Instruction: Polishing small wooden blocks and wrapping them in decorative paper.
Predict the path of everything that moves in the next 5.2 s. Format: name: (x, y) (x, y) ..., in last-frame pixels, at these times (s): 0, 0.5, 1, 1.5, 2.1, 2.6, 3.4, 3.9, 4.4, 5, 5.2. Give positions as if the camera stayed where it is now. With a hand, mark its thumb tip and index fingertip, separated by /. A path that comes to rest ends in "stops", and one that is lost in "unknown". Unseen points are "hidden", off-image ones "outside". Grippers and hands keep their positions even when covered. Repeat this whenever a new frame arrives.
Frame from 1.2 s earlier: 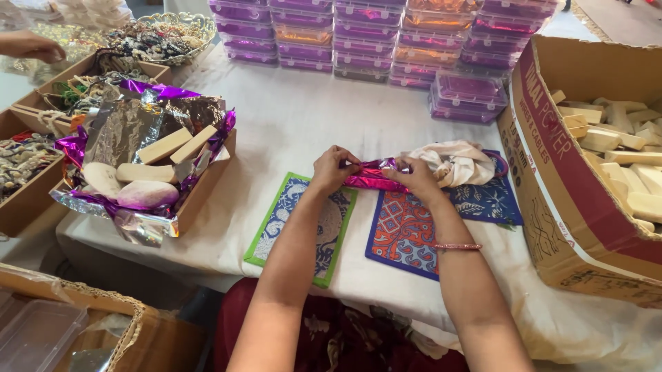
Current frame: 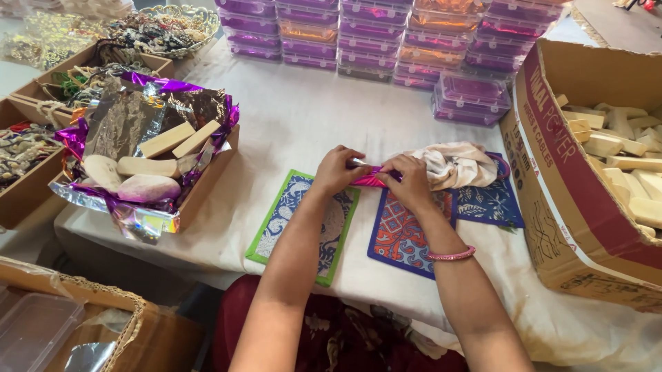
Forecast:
left hand: (367, 170)/(362, 158) (366, 169)/(363, 164) (365, 176)/(364, 160) (356, 173)/(360, 166) (362, 168)/(366, 162) (359, 172)/(363, 163) (360, 176)/(363, 163) (356, 167)/(362, 160) stops
right hand: (377, 175)/(384, 172) (379, 171)/(375, 158) (373, 173)/(371, 166) (381, 179)/(372, 167) (382, 173)/(377, 170) (380, 171)/(374, 166) (372, 177)/(370, 164) stops

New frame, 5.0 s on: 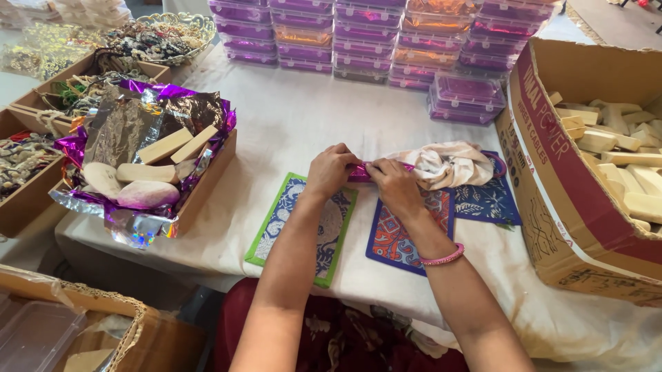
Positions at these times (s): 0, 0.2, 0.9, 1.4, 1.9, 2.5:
right hand: (377, 176)/(368, 165) (376, 175)/(368, 165) (372, 183)/(370, 167) (380, 177)/(373, 161) (383, 177)/(372, 163) (368, 181)/(364, 151)

